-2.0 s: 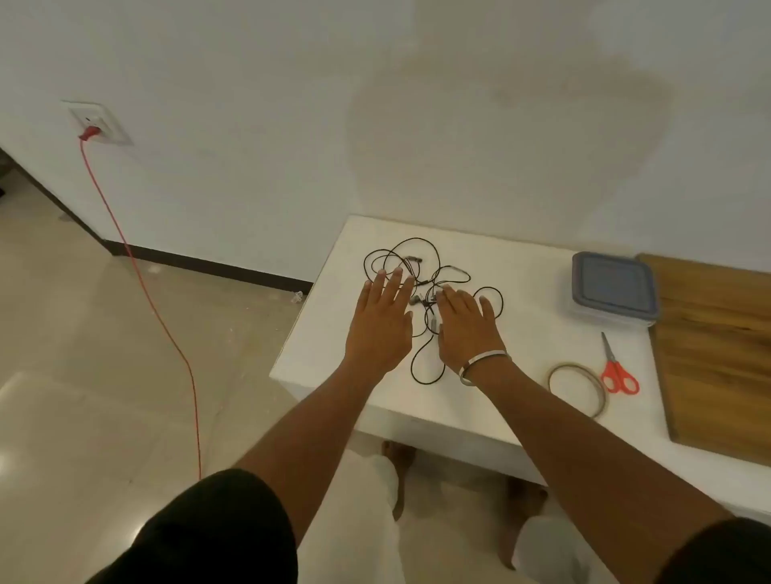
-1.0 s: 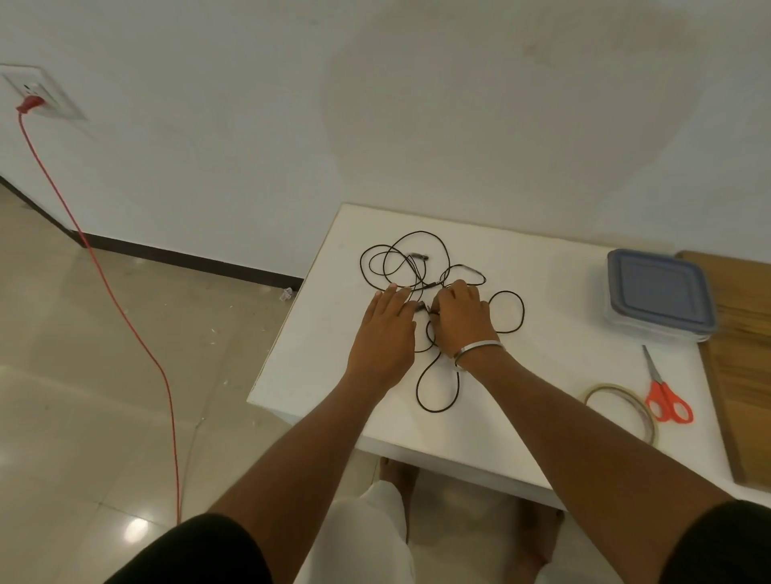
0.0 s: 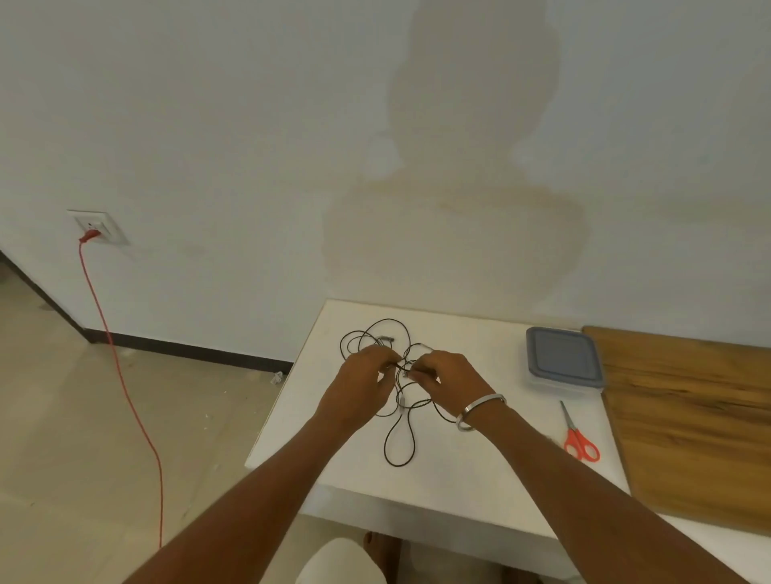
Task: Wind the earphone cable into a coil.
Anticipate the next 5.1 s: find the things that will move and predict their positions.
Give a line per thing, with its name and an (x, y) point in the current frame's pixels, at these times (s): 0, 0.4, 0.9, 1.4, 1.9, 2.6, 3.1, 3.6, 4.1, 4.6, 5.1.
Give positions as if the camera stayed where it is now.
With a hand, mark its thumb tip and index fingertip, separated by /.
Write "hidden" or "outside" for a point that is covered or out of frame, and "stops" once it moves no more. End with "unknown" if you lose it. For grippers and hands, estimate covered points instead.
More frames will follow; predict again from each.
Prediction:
black wired earphones: (404, 383) (409, 384) (415, 377) (420, 391) (447, 394) (423, 384) (424, 379) (424, 384) (423, 385) (427, 375) (426, 376)
left hand: (393, 368)/(401, 360) (402, 373)/(416, 370) (357, 348)/(370, 348) (365, 371)/(374, 346) (448, 397)/(444, 384) (413, 340)/(422, 332) (378, 356)/(393, 341) (399, 355)/(408, 361) (373, 385)/(385, 352) (392, 358)/(407, 362) (321, 382)/(329, 367)
right hand: (411, 372)/(412, 373) (417, 369)/(412, 369) (457, 361)/(456, 365) (457, 358)/(450, 369) (458, 356)/(446, 363) (447, 354)/(445, 379) (449, 350)/(446, 362) (444, 363)/(443, 372) (451, 372)/(449, 377) (455, 371)/(454, 375) (476, 363)/(476, 367)

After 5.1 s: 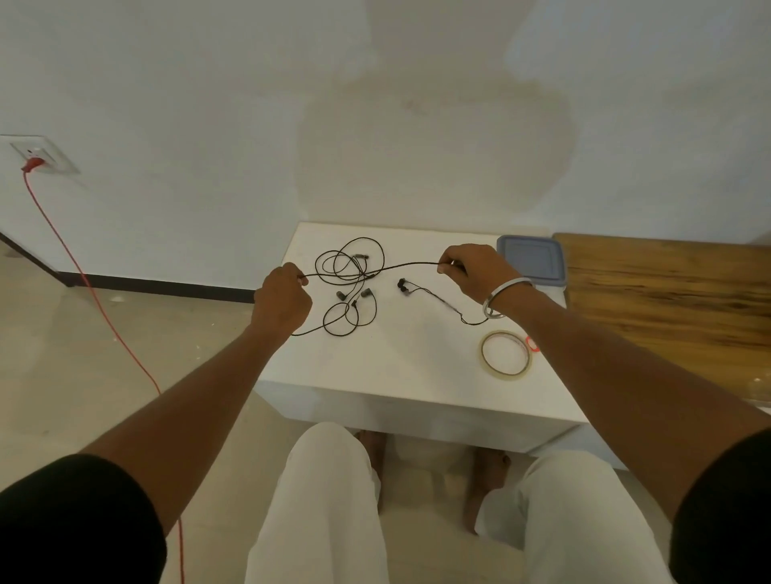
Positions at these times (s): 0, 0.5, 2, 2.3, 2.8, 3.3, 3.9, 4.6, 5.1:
black wired earphones: (394, 282) (405, 280) (392, 319) (387, 283) (385, 288) (387, 291) (414, 289) (410, 312) (414, 320)
left hand: (292, 293)/(300, 280) (397, 276)/(406, 276) (388, 282)/(399, 283) (363, 271)/(377, 272) (339, 265)/(354, 267) (394, 306)/(400, 305) (406, 326)/(415, 339) (396, 321)/(400, 325) (399, 315)/(399, 314)
right hand: (441, 264)/(442, 270) (409, 270)/(411, 277) (418, 277)/(420, 285) (422, 285)/(426, 292) (426, 315)/(423, 330) (376, 259)/(362, 268) (404, 257)/(383, 268) (415, 303)/(410, 322) (409, 323)/(411, 341)

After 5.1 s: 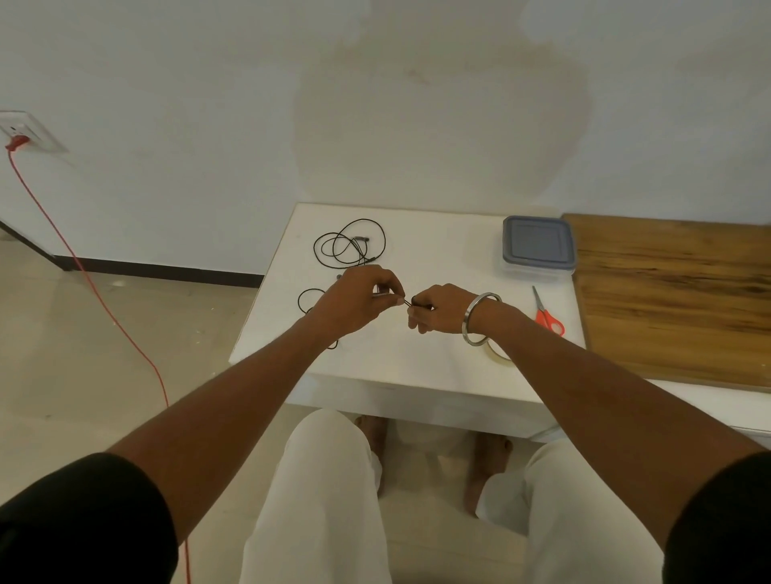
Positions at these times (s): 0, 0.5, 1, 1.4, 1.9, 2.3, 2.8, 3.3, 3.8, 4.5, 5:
black wired earphones: (416, 305) (418, 326) (413, 301) (415, 276) (423, 282) (427, 296) (421, 325) (407, 314) (416, 275) (422, 290) (420, 321)
left hand: (401, 300)/(401, 299) (399, 293)/(398, 292) (395, 281)/(409, 290) (406, 306)/(414, 325) (422, 321)/(432, 327) (404, 320)/(408, 324) (392, 298)/(399, 299) (375, 303)/(385, 309) (412, 324)/(421, 336) (406, 329)/(418, 332) (396, 318)/(400, 319)
right hand: (411, 308)/(413, 327) (395, 309)/(406, 337) (400, 272)/(398, 295) (416, 241)/(396, 256) (417, 255)/(397, 273) (414, 299)/(411, 309) (409, 327)/(418, 348) (392, 282)/(382, 307) (420, 241)/(400, 250) (412, 296)/(398, 297) (412, 327)/(425, 339)

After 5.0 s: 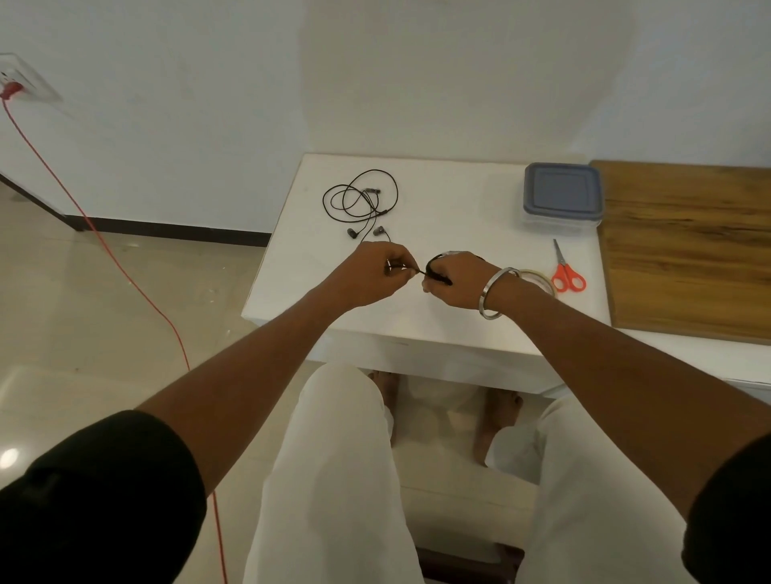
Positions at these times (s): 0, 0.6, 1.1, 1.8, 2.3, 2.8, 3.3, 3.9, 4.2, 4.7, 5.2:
black wired earphones: (435, 273) (433, 295) (418, 265) (449, 232) (441, 257) (429, 278) (414, 267) (430, 246) (432, 264) (418, 270) (415, 278)
left hand: (410, 270)/(414, 271) (392, 261)/(403, 261) (392, 275)/(396, 287) (414, 294)/(428, 303) (404, 278)/(412, 287) (395, 254)/(398, 257) (393, 265)/(404, 273) (417, 290)/(430, 291) (416, 281)/(414, 277) (404, 279)/(389, 273) (394, 278)/(390, 276)
right hand: (427, 280)/(440, 293) (412, 274)/(411, 297) (415, 231)/(401, 247) (447, 202)/(427, 213) (424, 265)/(427, 273) (420, 285)/(426, 306) (404, 230)/(398, 254) (431, 214)/(410, 230) (424, 234)/(405, 251) (408, 271)/(411, 289) (403, 291)/(402, 300)

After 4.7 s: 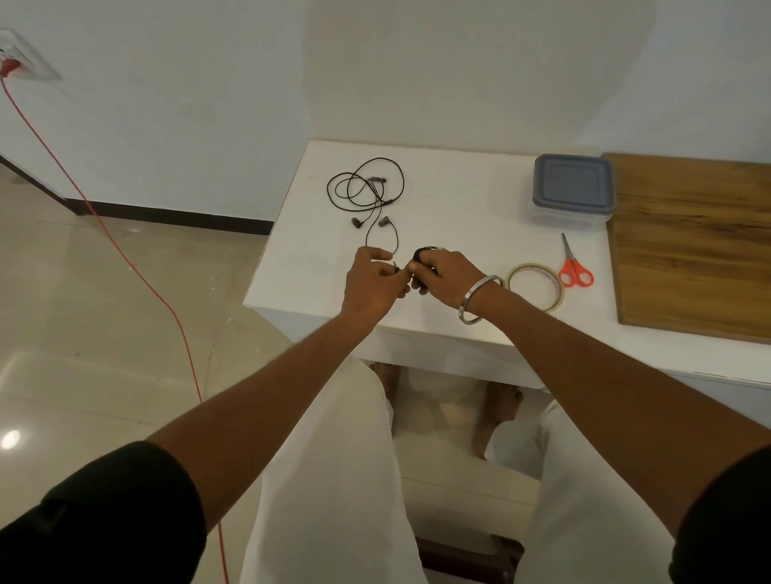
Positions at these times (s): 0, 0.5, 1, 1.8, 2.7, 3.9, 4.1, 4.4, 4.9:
black wired earphones: (423, 261) (420, 269) (424, 265) (420, 275) (416, 295) (428, 292) stops
left hand: (409, 270)/(394, 264) (399, 269)/(395, 267) (412, 278)/(412, 262) (411, 285)/(406, 267) (407, 299)/(403, 285) (411, 284)/(420, 278) (420, 283)/(424, 275) (418, 272)/(435, 279) (401, 270)/(421, 275)
right hand: (413, 263)/(416, 280) (407, 283)/(406, 291) (416, 280)/(411, 283) (403, 293)/(409, 290) (415, 294)/(408, 296) (423, 276)/(420, 284) (424, 279)/(417, 281) (418, 274)/(430, 269) (428, 270)/(424, 262)

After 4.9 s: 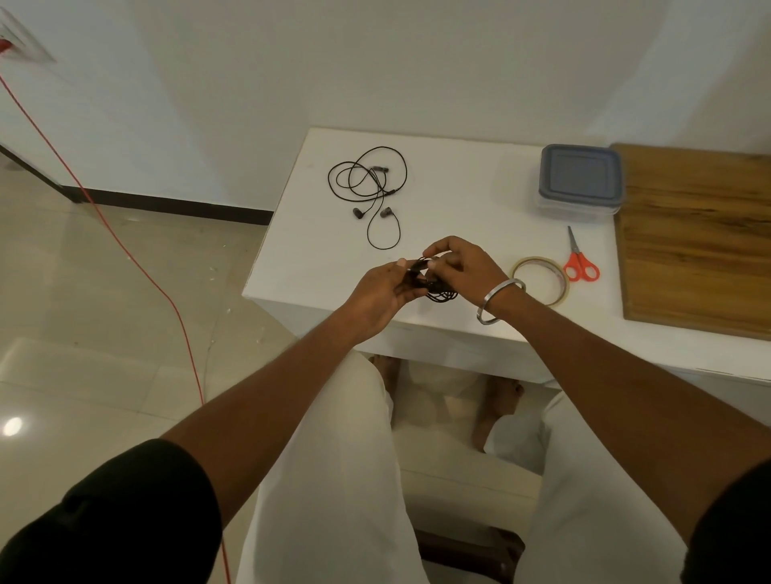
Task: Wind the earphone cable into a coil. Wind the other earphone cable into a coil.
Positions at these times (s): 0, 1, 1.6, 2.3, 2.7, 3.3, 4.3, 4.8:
black wired earphones: (432, 281) (427, 268) (431, 267) (456, 243) (467, 235) (469, 233) (481, 227) (481, 227)
left hand: (403, 262)/(424, 268) (399, 239)/(419, 241) (406, 237)/(414, 236) (425, 244)/(455, 229) (448, 224)/(468, 218) (450, 224)/(467, 225) (352, 209)/(358, 196) (349, 206)/(357, 203)
right hand: (431, 263)/(427, 255) (436, 243)/(440, 230) (441, 247)/(429, 248) (472, 229)/(470, 216) (489, 222)/(479, 217) (481, 223)/(474, 222) (421, 202)/(409, 198) (377, 200)/(380, 200)

